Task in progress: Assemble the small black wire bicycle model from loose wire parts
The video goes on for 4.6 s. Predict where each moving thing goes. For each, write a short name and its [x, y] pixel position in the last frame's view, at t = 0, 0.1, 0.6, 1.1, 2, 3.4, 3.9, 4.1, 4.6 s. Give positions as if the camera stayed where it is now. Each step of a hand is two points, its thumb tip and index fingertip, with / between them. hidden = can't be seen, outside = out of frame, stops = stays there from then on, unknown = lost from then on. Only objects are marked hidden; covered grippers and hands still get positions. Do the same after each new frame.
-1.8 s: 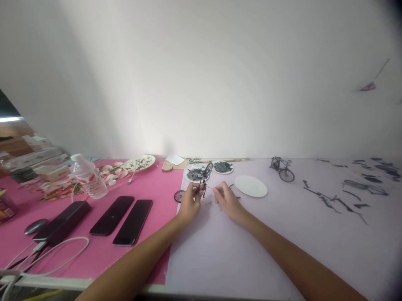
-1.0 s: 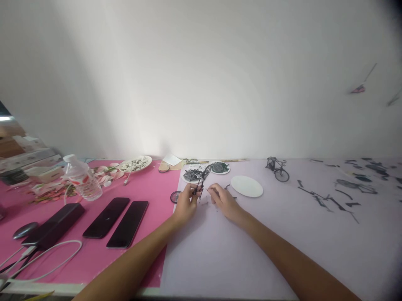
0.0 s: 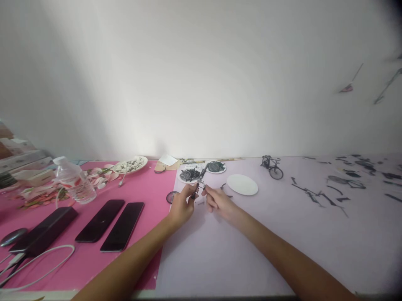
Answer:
left hand: [194, 196]/[197, 192] [193, 197]/[198, 191] [194, 188]/[192, 186] [193, 188]/[190, 186] [196, 191]/[194, 190] [203, 197]/[195, 195] [198, 192]/[194, 194] stops
right hand: [206, 184]/[203, 196] [207, 184]/[205, 195] [216, 176]/[212, 181] [220, 185]/[219, 186] [220, 192]/[219, 195] [208, 192]/[208, 195] stops

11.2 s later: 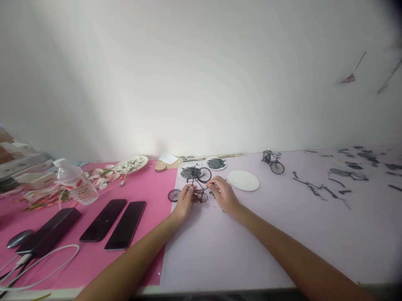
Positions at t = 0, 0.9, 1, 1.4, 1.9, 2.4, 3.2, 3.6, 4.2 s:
right hand: [210, 184]/[207, 187] [208, 186]/[206, 190] [210, 185]/[207, 190] [212, 185]/[205, 184] [208, 186]/[204, 179] stops

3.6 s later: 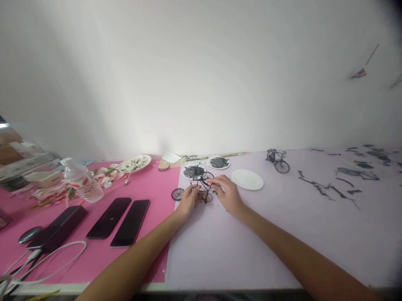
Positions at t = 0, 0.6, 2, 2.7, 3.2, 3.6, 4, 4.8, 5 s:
partly assembled black wire bicycle: [202, 186] [203, 185] [201, 184] [195, 182] stops
thin black model chain loop: [209, 197] [209, 197] [209, 196] [207, 194] [205, 192] [207, 188] stops
right hand: [215, 183]/[207, 181] [212, 186]/[205, 180] [215, 183]/[208, 181] [209, 190]/[207, 189] [210, 187]/[209, 190] stops

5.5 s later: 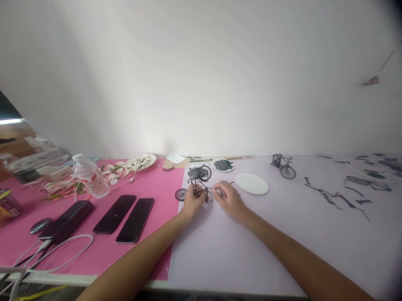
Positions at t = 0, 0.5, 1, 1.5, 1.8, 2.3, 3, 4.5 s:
left hand: [209, 192]/[200, 188] [211, 193]/[202, 189] [214, 196]/[205, 190] [216, 198]/[211, 192] [215, 197]/[211, 192] [211, 193]/[207, 188] [208, 191]/[204, 187] [205, 190]/[202, 186]
right hand: [214, 190]/[215, 193] [215, 189]/[215, 193] [215, 189]/[215, 192] [215, 189]/[215, 192] [217, 187]/[215, 190] [219, 191]/[212, 193] [218, 188]/[209, 181] [212, 191]/[208, 189]

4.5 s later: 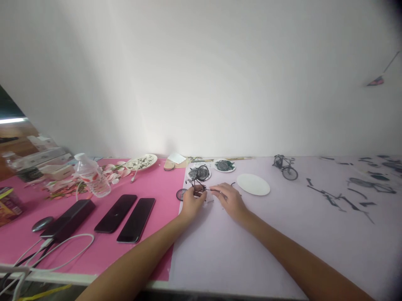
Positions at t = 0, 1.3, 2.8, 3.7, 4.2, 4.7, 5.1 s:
right hand: [214, 191]/[209, 189] [216, 193]/[216, 194] [216, 190]/[219, 194] [216, 191]/[218, 194] [216, 191]/[215, 190] [214, 192]/[215, 191] [214, 192]/[216, 194]

